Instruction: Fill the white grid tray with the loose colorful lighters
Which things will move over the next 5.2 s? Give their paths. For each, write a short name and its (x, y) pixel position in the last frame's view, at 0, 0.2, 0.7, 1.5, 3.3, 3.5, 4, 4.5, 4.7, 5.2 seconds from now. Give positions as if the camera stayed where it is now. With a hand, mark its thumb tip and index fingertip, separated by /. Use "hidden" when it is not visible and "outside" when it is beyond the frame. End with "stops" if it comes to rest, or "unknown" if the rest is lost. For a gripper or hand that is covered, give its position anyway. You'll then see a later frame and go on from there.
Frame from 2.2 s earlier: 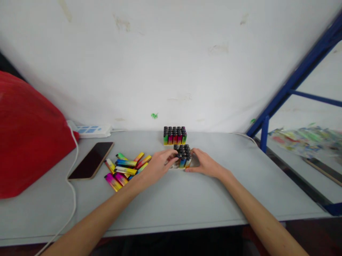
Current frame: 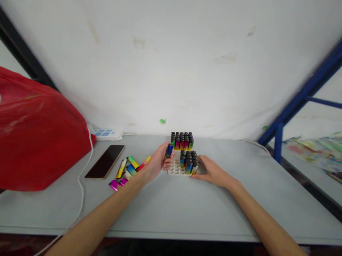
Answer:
blue and gold lighter: (169, 151) (167, 156) (170, 158) (183, 164) stops
red and gold lighter: (144, 164) (144, 164) (144, 164) (144, 164) hidden hidden hidden (165, 251) (163, 169) (167, 161)
left hand: (172, 142)/(172, 156) (170, 149)/(167, 161) (175, 150)/(174, 157) (185, 164)/(187, 157) outside outside outside (163, 234)/(176, 204) (168, 176)/(172, 168) (171, 151)/(169, 164)

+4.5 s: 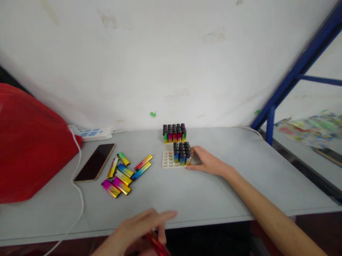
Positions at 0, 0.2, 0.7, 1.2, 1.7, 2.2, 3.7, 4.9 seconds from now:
red and gold lighter: (159, 245) (153, 164) (157, 156) (157, 156) (175, 159) stops
red and gold lighter: (143, 163) hidden hidden hidden hidden hidden (151, 152) (154, 151)
left hand: (155, 230)/(168, 198) (158, 172)/(163, 163) (162, 145)/(161, 159) (161, 146)/(162, 156) (175, 158)/(176, 154) (167, 157)/(165, 152) (157, 140)/(158, 150) (162, 146)/(161, 148)

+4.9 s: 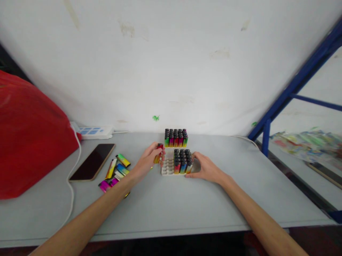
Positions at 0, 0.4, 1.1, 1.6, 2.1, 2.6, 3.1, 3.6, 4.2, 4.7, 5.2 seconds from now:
red and gold lighter: (158, 154) (169, 154) (171, 154) (171, 154) (171, 154) (171, 154) (171, 154) (171, 154) (171, 154) hidden hidden
blue and gold lighter: (141, 174) (141, 174) (141, 174) (154, 160) (151, 150) (150, 153) (149, 153) (157, 155) (170, 156) stops
white and gold lighter: (111, 169) (111, 169) (111, 169) (111, 169) (111, 169) (111, 169) (111, 169) (111, 169) (111, 169) (111, 169) (119, 161)
left hand: (165, 149)/(163, 152) (172, 154)/(173, 151) (154, 162)/(152, 159) (159, 162)/(156, 159) (160, 147)/(159, 145) (158, 143)/(156, 155) (154, 149)/(150, 158) (163, 150)/(161, 154) (170, 157)/(172, 154) (157, 156)/(156, 152) (133, 181)/(137, 164)

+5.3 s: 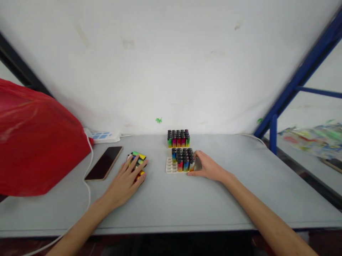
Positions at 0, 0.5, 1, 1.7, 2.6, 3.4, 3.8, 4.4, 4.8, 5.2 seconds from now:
white and gold lighter: (127, 160) (132, 155) (129, 151) (159, 155) (173, 157) stops
green and gold lighter: (139, 155) (144, 150) (144, 150) (144, 150) (144, 150) (144, 150) (148, 147) (161, 153) (161, 156) (161, 157)
left hand: (143, 175)/(147, 161) (138, 156)/(136, 151) (135, 146)/(132, 145) (162, 146)/(160, 161) (174, 155)/(175, 153) (147, 146)/(144, 144) (154, 146)/(150, 138) (167, 145)/(169, 147) (165, 150)/(163, 161) (166, 147)/(167, 159)

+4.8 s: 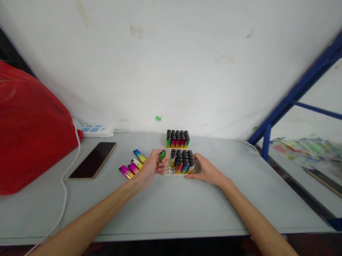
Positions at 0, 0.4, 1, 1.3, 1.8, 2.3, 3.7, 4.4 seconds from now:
green and gold lighter: (162, 156) (162, 157) (161, 158) (167, 155) (173, 163) stops
blue and gold lighter: (139, 156) (139, 156) (139, 156) (139, 156) (139, 156) hidden (160, 153) (158, 156)
left hand: (165, 150)/(162, 162) (167, 147)/(166, 160) (165, 151)/(163, 161) (172, 152)/(170, 157) (174, 162)/(177, 158) (160, 150)/(161, 146) (166, 146)/(164, 152) (162, 143)/(163, 158)

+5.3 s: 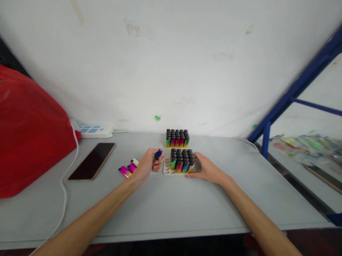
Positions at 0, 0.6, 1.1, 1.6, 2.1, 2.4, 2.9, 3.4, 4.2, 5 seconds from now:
blue and gold lighter: (158, 155) (168, 154) (174, 166) stops
white and gold lighter: (135, 162) (135, 162) (135, 162) (135, 162) (135, 162) (144, 163) (144, 149) (155, 157) (161, 154) (167, 157)
left hand: (162, 149)/(158, 160) (172, 155)/(172, 157) (175, 166)/(178, 163) (173, 166)/(175, 152) (140, 166)/(137, 158) (146, 165)/(141, 161) (153, 142)/(149, 143) (160, 148)/(158, 161) (166, 152)/(165, 155) (158, 156)/(159, 150)

